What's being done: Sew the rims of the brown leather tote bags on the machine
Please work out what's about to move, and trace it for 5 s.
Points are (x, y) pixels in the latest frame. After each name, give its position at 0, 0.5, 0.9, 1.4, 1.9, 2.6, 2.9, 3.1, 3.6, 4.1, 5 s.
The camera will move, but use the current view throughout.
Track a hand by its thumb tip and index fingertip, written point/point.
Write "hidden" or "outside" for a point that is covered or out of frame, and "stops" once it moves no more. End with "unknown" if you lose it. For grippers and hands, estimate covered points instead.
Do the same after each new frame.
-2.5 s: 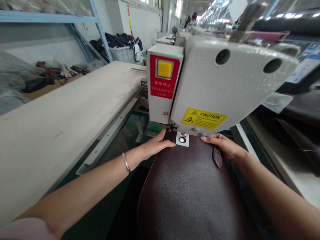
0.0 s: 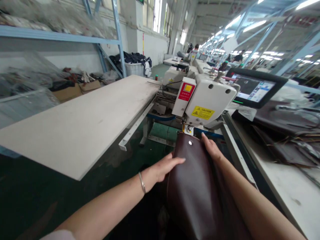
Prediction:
brown leather tote bag: (200, 190) (280, 209) (200, 229) (169, 200) (167, 170) (167, 165) (167, 164) (167, 164) (167, 165) stops
left hand: (188, 164)/(187, 157) (269, 140)/(251, 137) (200, 198)/(201, 182) (177, 144)/(168, 151) (176, 130)/(166, 133) (173, 124)/(168, 126) (172, 123)/(167, 127) (173, 124)/(167, 128) (172, 125)/(167, 129) (173, 124)/(167, 129) (171, 125)/(164, 132)

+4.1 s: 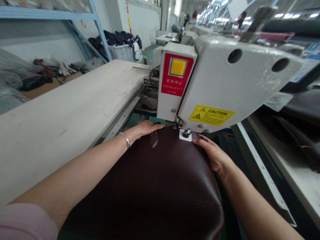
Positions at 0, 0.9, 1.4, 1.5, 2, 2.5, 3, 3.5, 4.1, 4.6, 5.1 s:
brown leather tote bag: (158, 187) (156, 184) (155, 190) (154, 203) outside outside (191, 238) (200, 191) (198, 182) (198, 182) (199, 186)
left hand: (165, 125)/(159, 131) (163, 126)/(155, 136) (161, 130)/(148, 139) (161, 137)/(146, 147) (188, 185)/(180, 175) (195, 185)/(188, 173) (172, 161)/(162, 156) (180, 141)/(181, 135) (176, 135)/(178, 131) (176, 136)/(180, 130) (185, 146)/(180, 126)
right hand: (192, 140)/(192, 134) (192, 142)/(193, 137) (197, 167)/(197, 155) (203, 182)/(201, 163) (181, 203)/(180, 176) (170, 185)/(173, 184) (204, 174)/(214, 180) (207, 142)/(219, 148) (207, 136)/(217, 144) (207, 137)/(216, 144) (201, 137)/(199, 137)

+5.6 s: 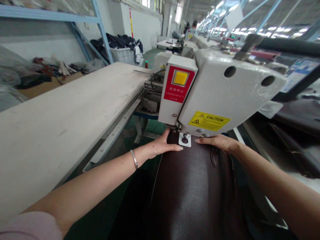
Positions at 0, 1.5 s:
left hand: (183, 149)/(177, 129) (186, 158)/(182, 144)
right hand: (197, 141)/(190, 134) (203, 143)/(203, 138)

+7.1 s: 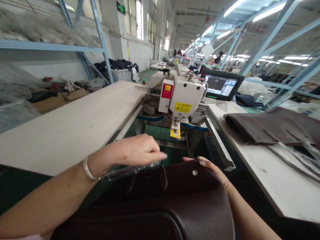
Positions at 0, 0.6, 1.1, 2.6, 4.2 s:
brown leather tote bag: (160, 207) (160, 201) (155, 178) (159, 154) (156, 155)
left hand: (166, 155)/(151, 164) (173, 161)/(161, 169) (168, 133)/(156, 139) (164, 120)/(162, 121) (162, 121)/(160, 122)

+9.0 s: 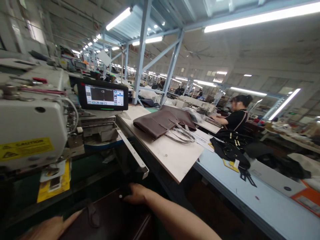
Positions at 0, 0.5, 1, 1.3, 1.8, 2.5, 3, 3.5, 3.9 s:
brown leather tote bag: (107, 220) outside outside outside (78, 221) (76, 215) stops
right hand: (116, 208)/(118, 196) outside unknown

